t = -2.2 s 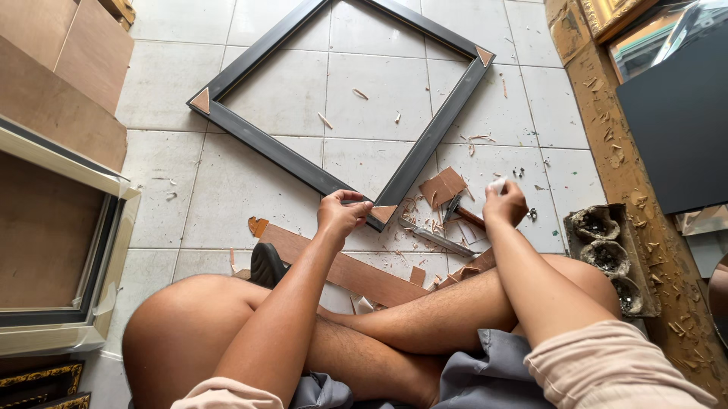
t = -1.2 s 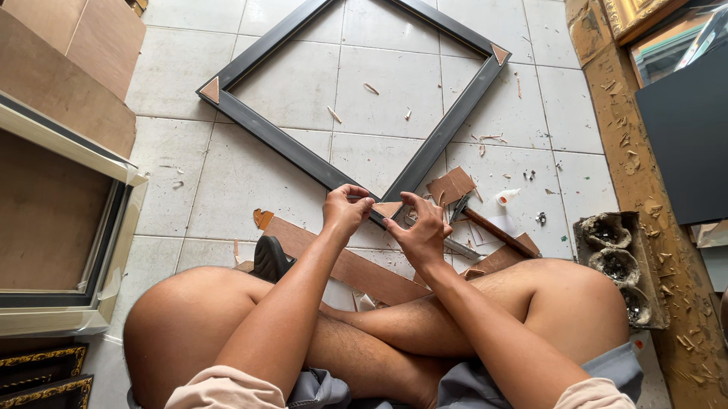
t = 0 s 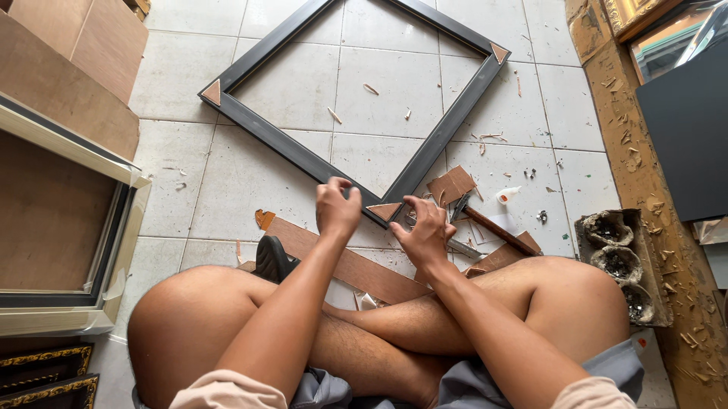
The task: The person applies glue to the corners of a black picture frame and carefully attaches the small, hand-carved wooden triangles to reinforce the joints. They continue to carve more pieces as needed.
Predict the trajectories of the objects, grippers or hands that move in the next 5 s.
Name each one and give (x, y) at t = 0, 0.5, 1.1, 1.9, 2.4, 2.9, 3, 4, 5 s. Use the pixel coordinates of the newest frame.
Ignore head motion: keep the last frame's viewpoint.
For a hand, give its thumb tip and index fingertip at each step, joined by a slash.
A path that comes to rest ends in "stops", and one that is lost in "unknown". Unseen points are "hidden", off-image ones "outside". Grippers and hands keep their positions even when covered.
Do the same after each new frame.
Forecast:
black picture frame with gold trim: (358, 85) (358, 85) (358, 85) (358, 85) (358, 85) (343, 71) (341, 54) (523, 23) (435, 78)
left hand: (356, 193)/(351, 189) (366, 237)/(379, 209) (364, 242)/(378, 212) (373, 237)/(377, 209) (345, 202)/(332, 183) (305, 188)/(291, 179) (313, 183)/(298, 173) (411, 177)/(452, 188) (421, 193)/(428, 210)
right hand: (395, 224)/(407, 197) (407, 242)/(390, 209) (406, 241)/(388, 213) (404, 235)/(386, 213) (379, 215)/(370, 192) (322, 166)/(333, 143) (325, 133)/(336, 111) (575, 87)/(570, 62) (508, 139)/(497, 124)

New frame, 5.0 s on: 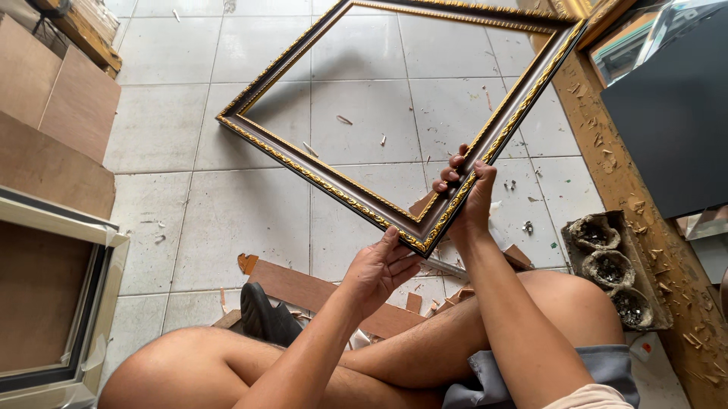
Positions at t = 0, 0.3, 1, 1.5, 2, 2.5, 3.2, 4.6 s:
black picture frame with gold trim: (398, 108) (470, 50) (292, 112) (308, 128) (305, 129) (327, 134) (321, 135) (316, 24)
small wooden triangle: hidden hidden (409, 241) (397, 234) (396, 232) (466, 198) (468, 93) hidden
left hand: (396, 224)/(406, 240) (370, 201)/(381, 222) (307, 192)/(288, 195) (295, 200)/(283, 206) (297, 202)/(287, 210) (381, 235)/(382, 244) (367, 204)/(362, 198) outside
right hand: (476, 161)/(464, 146) (496, 129)/(495, 101) (315, 230)/(316, 191) (433, 195)/(452, 200) (407, 212)/(402, 226) (390, 213)/(384, 218) (362, 213)/(367, 208) outside

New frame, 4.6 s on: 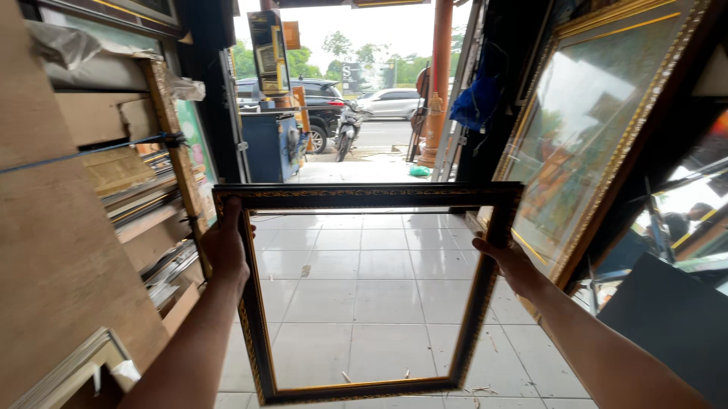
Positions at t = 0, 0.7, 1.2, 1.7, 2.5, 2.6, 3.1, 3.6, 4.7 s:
black picture frame with gold trim: (364, 293) (553, 258) (622, 269) (627, 275) hidden hidden hidden hidden (557, 318)
black picture frame with gold trim: hidden hidden hidden hidden hidden hidden hidden outside (324, 340)
left hand: (238, 200)/(244, 216) (466, 245)/(444, 237) (554, 255)/(528, 244) (544, 276)/(521, 266) outside outside unknown
right hand: (463, 235)/(485, 232) (646, 241)/(656, 250) (698, 245)/(722, 257) (693, 298)/outside (173, 346)/(171, 332) outside/(52, 407) outside (258, 307)/(273, 284) outside

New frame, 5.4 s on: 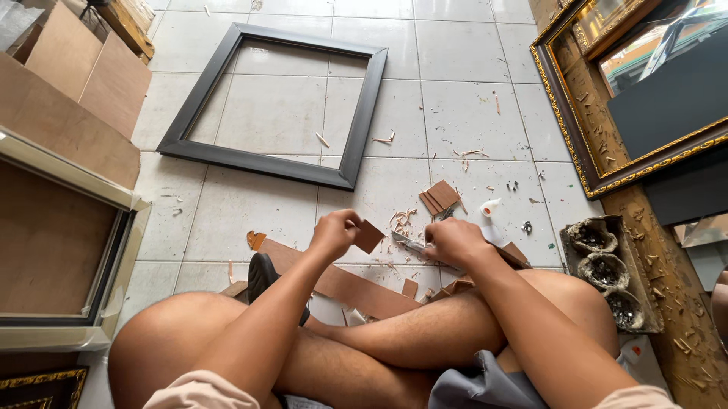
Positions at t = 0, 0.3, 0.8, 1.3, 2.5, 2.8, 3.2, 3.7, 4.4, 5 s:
metal utility knife: (414, 243) (414, 233) (395, 224) (377, 217) (366, 217) (380, 239) (394, 229) (396, 212) (372, 212) (373, 217)
small brown plywood piece: (367, 236) (365, 229) (364, 222) (362, 217) (364, 213) stops
left hand: (357, 231)/(362, 229) (351, 225)/(353, 219) (355, 239)/(360, 222) (355, 228)/(354, 223) (349, 220)/(349, 220) (355, 220)/(351, 219) (358, 224)/(356, 217) (353, 216)/(353, 202) (362, 224)/(357, 225) (361, 223)/(355, 224)
right hand: (425, 253)/(428, 242) (426, 249)/(430, 238) (399, 212)/(385, 204) (376, 219)/(375, 217) (366, 224)/(373, 233) (382, 246)/(389, 255) (394, 245)/(387, 251) (394, 209)/(382, 215) (378, 214)/(379, 224) (374, 221)/(380, 231)

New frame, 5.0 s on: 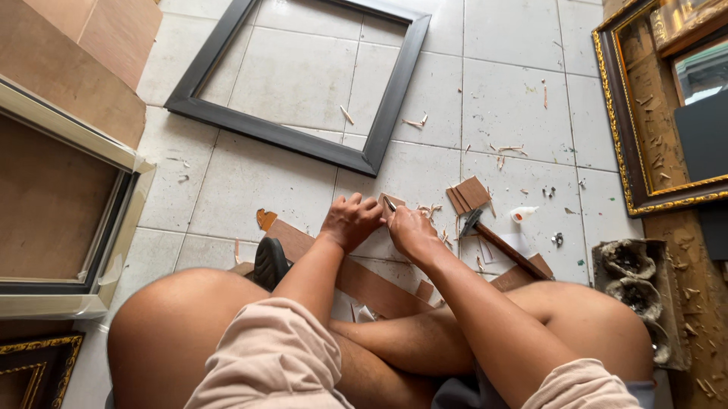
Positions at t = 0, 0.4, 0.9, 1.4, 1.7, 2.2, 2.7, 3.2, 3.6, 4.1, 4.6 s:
metal utility knife: (391, 207) (407, 247) (433, 219) (426, 225) (445, 218) (426, 219) (407, 251) (408, 253) (411, 249) (408, 254) (406, 245)
small brown plywood piece: (390, 204) (390, 209) (405, 221) (404, 239) (428, 225) (403, 235) (388, 227) (389, 228) (395, 232) (388, 229) (389, 227)
left hand: (380, 215)/(374, 215) (387, 216)/(376, 214) (410, 211)/(408, 204) (396, 241)/(397, 235) (381, 207)/(378, 206) (402, 231)/(398, 232) (378, 225)/(390, 242) (377, 226)/(385, 240) stops
right hand: (394, 214)/(398, 224) (407, 257)/(412, 267) (414, 228)/(415, 219) (409, 238)/(410, 245) (423, 226)/(428, 216) (405, 222)/(407, 230) (415, 259)/(420, 264) (414, 262)/(421, 269) (416, 255)/(423, 264) (412, 262)/(420, 273) (411, 250)/(416, 262)

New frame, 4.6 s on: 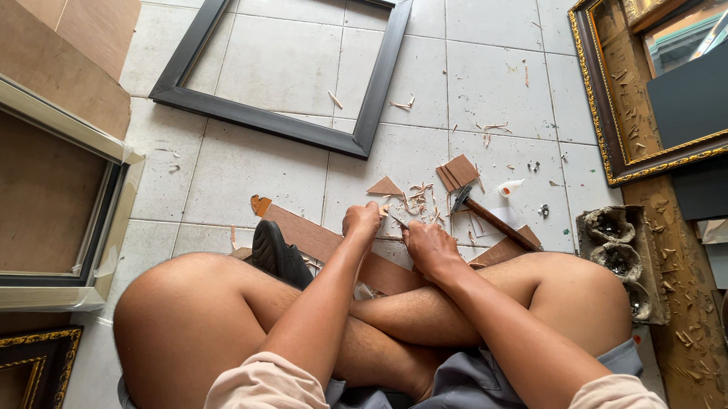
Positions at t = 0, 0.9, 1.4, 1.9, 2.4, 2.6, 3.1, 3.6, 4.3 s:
metal utility knife: (402, 224) (433, 193) (412, 195) (408, 193) (408, 222) (407, 223) (407, 228) (403, 220) (407, 217)
small brown plywood piece: (383, 209) (408, 213) (394, 215) (392, 211) (381, 204) (382, 204) stops
left hand: (372, 208)/(379, 218) (416, 222)/(411, 228) (396, 205)/(391, 221) (387, 205)/(385, 216) (377, 202)/(381, 209) (377, 203)/(381, 211) (378, 204)/(383, 212) stops
right hand: (406, 227)/(412, 240) (410, 202)/(415, 209) (402, 214)/(406, 219) (396, 206)/(403, 216) (408, 227)/(420, 243) (409, 228)/(421, 244) (410, 231)/(419, 244) (410, 225)/(415, 240) (410, 224)/(415, 235)

